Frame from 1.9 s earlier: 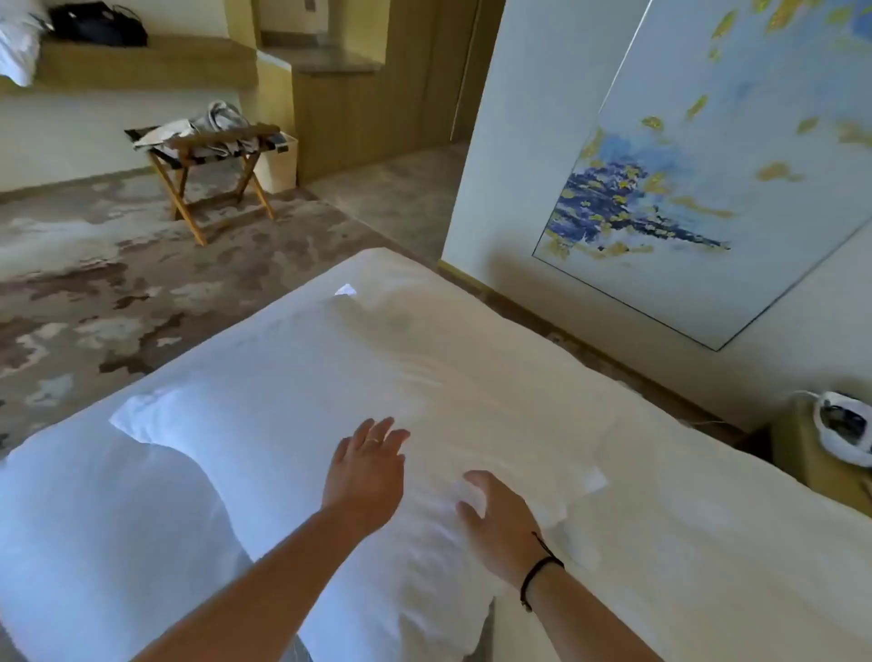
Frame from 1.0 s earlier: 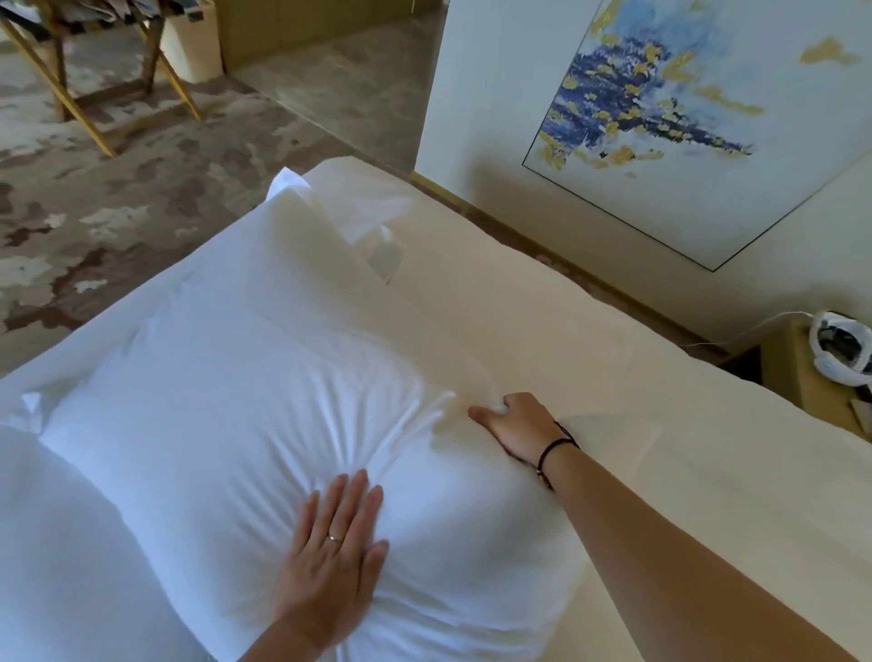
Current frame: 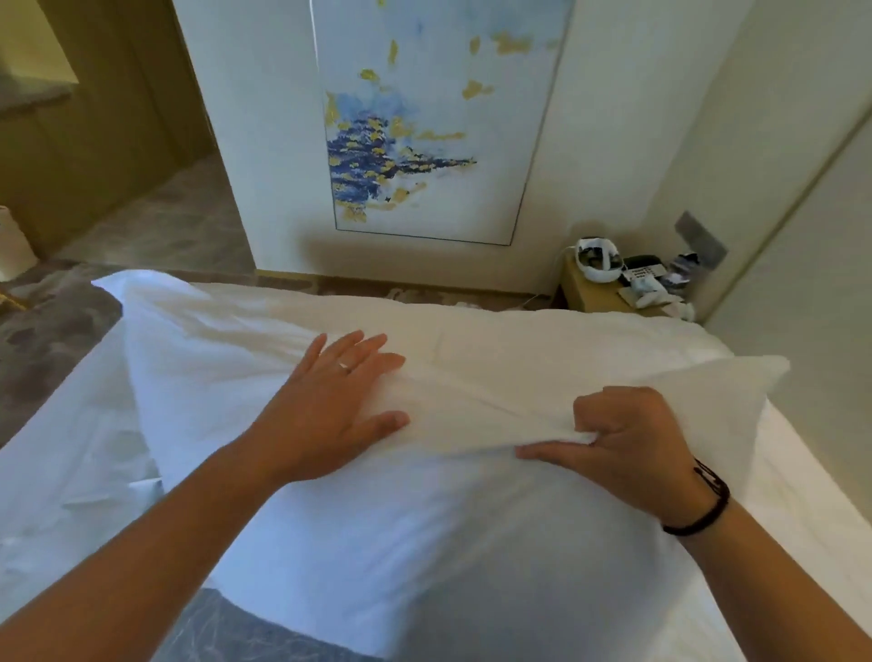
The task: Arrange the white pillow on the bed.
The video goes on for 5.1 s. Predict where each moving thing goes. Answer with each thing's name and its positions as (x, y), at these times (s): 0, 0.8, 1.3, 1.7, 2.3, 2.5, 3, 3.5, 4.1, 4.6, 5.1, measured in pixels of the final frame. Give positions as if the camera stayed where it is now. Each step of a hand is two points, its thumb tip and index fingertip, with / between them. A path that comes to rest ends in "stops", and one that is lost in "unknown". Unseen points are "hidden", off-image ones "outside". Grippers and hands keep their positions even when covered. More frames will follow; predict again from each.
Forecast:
large white pillow: (443, 471) (573, 578) (571, 589) (590, 575) outside outside outside outside outside stops
smaller white pillow: (102, 423) (102, 423) (102, 423) (102, 423) (102, 423) (102, 423) (102, 423) (102, 423) (102, 423) (102, 423) (322, 414)
left hand: (404, 414)/(403, 358) (574, 537)/(564, 516) (571, 520)/(572, 520) (600, 469)/(606, 462) outside outside outside outside (573, 527)/(568, 515) (364, 509)/(347, 494) (361, 517)/(330, 502)
right hand: (525, 447)/(605, 449) (687, 610)/(679, 549) (695, 584)/(700, 600) (751, 568)/(754, 590) outside outside outside outside (687, 539)/(666, 521) (480, 495)/(462, 462) (412, 442)/(396, 405)

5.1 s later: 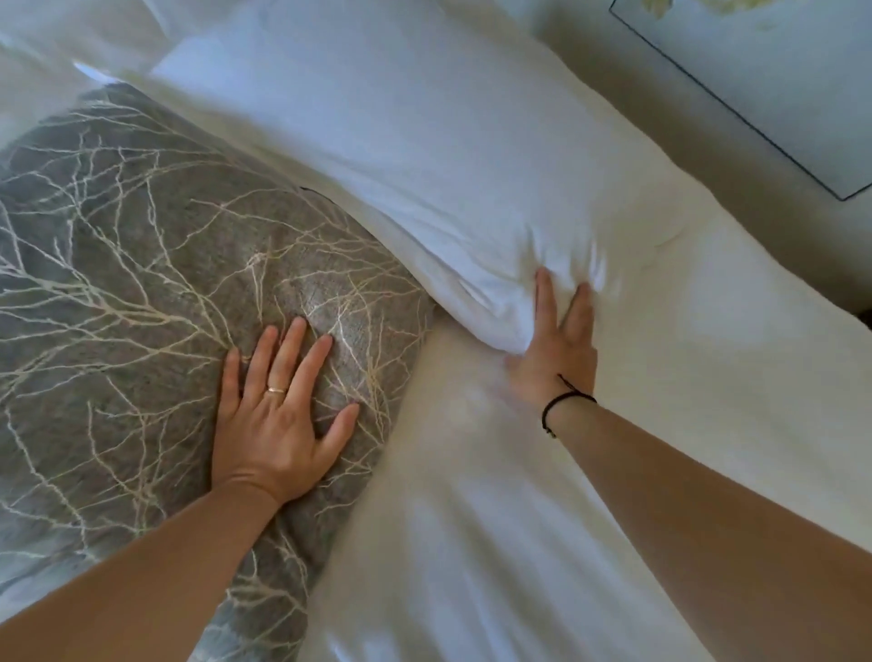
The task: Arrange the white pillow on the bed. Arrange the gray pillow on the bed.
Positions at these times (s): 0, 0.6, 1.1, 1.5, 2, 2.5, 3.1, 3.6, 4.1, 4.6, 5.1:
smaller white pillow: (409, 157) (412, 161) (649, 444) outside outside outside outside outside outside outside outside
left hand: (349, 402)/(320, 335) (358, 402)/(320, 321) outside/(655, 558) unknown
right hand: (518, 355)/(547, 273) (551, 366)/(546, 380) unknown

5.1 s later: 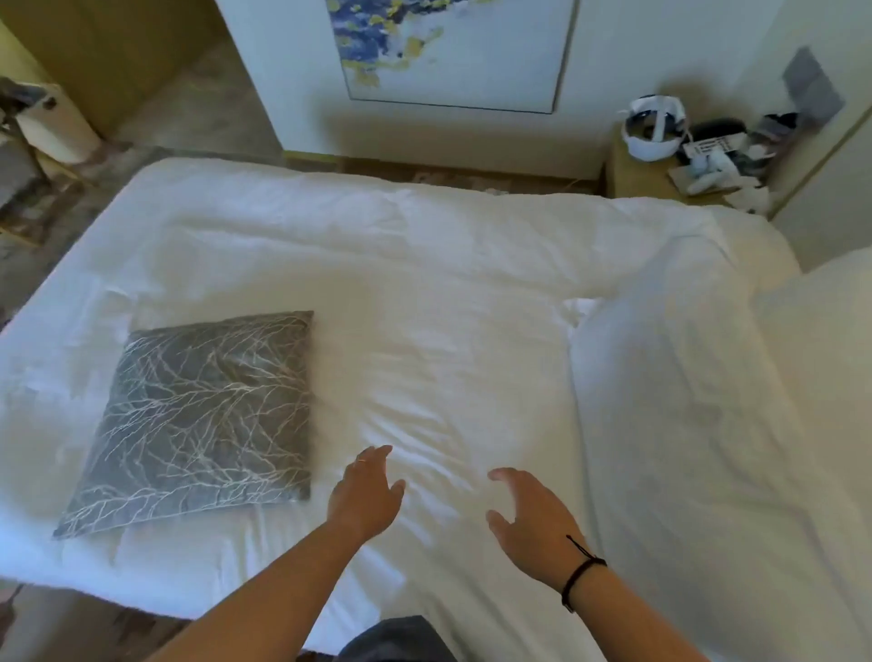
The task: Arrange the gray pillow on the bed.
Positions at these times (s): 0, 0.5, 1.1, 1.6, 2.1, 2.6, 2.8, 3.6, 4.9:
large white pillow: (824, 369) (824, 369) (824, 369) (824, 369) (824, 369) (824, 369) (824, 369) (824, 369) (863, 532)
gray branch-patterned pillow: (204, 416) (204, 416) (201, 406) (301, 462) (521, 416) (616, 428) (599, 419) (582, 410) (530, 292)
left hand: (402, 478)/(387, 443) (268, 500)/(264, 459) (270, 468)/(279, 462) (407, 497)/(400, 465) (539, 373)/(524, 318) (720, 521)/(674, 420) (713, 476)/(644, 395) outside/(857, 453) outside
right hand: (488, 506)/(488, 469) (325, 496)/(324, 473) (314, 467)/(327, 469) (395, 439)/(398, 450) (599, 405)/(640, 461) (753, 504)/(768, 545) (739, 495)/(751, 532) outside outside

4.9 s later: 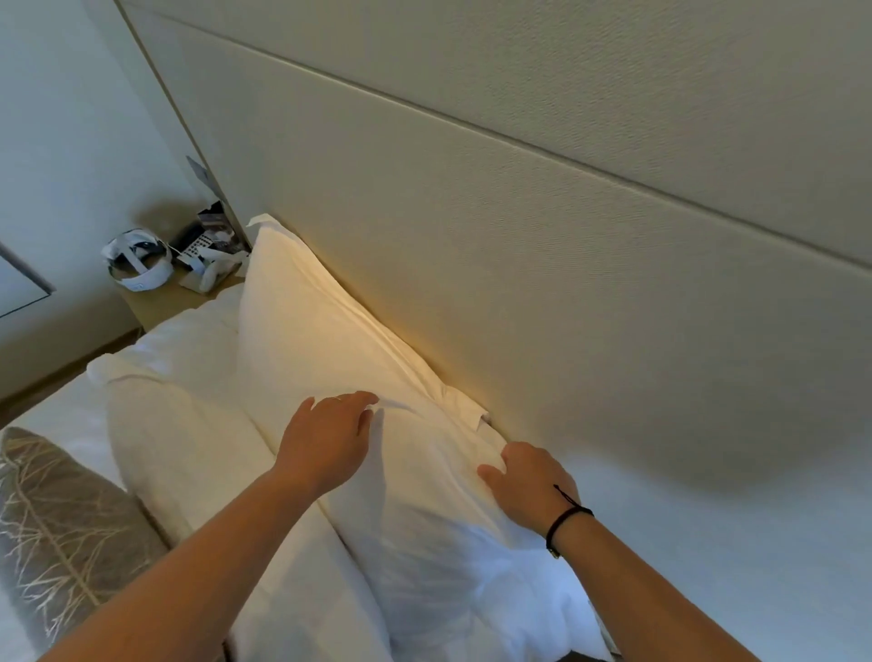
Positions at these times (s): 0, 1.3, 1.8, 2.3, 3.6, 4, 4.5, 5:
large white pillow: (402, 450) (346, 389) (306, 353) (312, 353) (323, 381) (333, 372) (350, 403) (363, 407)
left hand: (364, 407)/(375, 396) (297, 290)/(284, 277) (276, 223)/(267, 212) (241, 208)/(222, 189) (271, 279)/(276, 283) (283, 292)/(306, 290) (382, 362)/(376, 355) (357, 298)/(357, 302)
right hand: (481, 459)/(502, 476) (329, 328)/(334, 310) (319, 328)/(324, 299) (324, 353)/(335, 304) (365, 371)/(380, 384) (355, 377)/(381, 368) (487, 432)/(523, 447) (563, 435)/(582, 471)

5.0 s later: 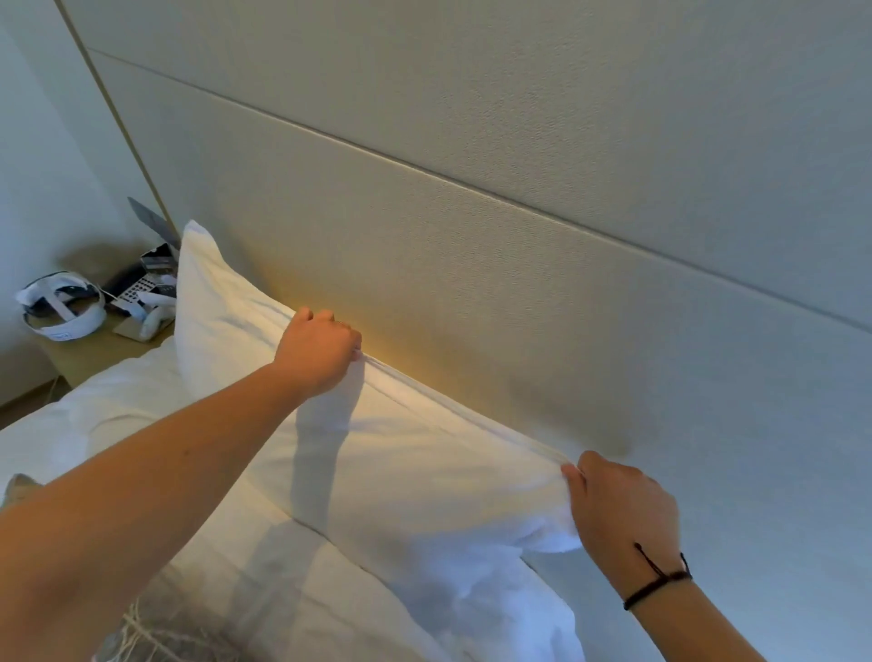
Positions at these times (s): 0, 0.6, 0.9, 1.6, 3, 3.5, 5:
large white pillow: (368, 450) (342, 410) (313, 369) (268, 332) (275, 311) (325, 368) (282, 460)
smaller white pillow: (266, 573) (266, 573) (266, 573) (266, 573) (266, 573) (266, 573) (200, 569)
left hand: (356, 342)/(353, 346) (358, 343)/(358, 343) (339, 343)/(333, 348) (214, 272)/(222, 262) (286, 301)/(285, 308) (323, 332)/(321, 326) (156, 511)/(170, 505)
right hand: (570, 460)/(592, 492) (401, 393)/(401, 377) (339, 359)/(337, 356) (298, 326)/(283, 324) (357, 358)/(339, 350) (435, 396)/(420, 400) (263, 614)/(291, 623)

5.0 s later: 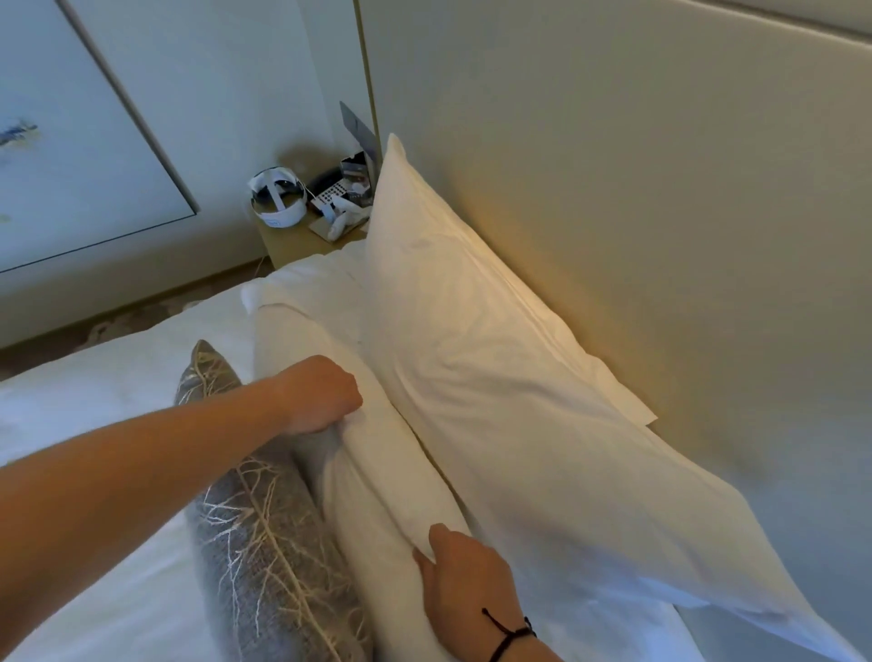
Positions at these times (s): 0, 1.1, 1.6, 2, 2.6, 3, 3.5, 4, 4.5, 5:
smaller white pillow: (375, 485) (407, 493) (388, 488) (377, 480) (363, 430) (357, 419) (344, 395) (350, 410) (364, 427) (361, 443)
left hand: (334, 404)/(344, 401) (449, 453)/(439, 440) (381, 403)/(378, 411) (391, 371)/(391, 374) (341, 336)/(353, 327) (282, 274)/(285, 261) (298, 205)/(289, 181) (339, 334)/(356, 334) (338, 325)/(344, 303) (325, 350)/(324, 359)
right hand: (413, 544)/(437, 567) (509, 567)/(511, 542) (526, 605)/(525, 593) (455, 489)/(446, 478) (365, 370)/(356, 364) (371, 357)/(355, 350) (386, 355)/(367, 349) (389, 383)/(369, 371) (402, 401)/(394, 409) (397, 529)/(430, 532)

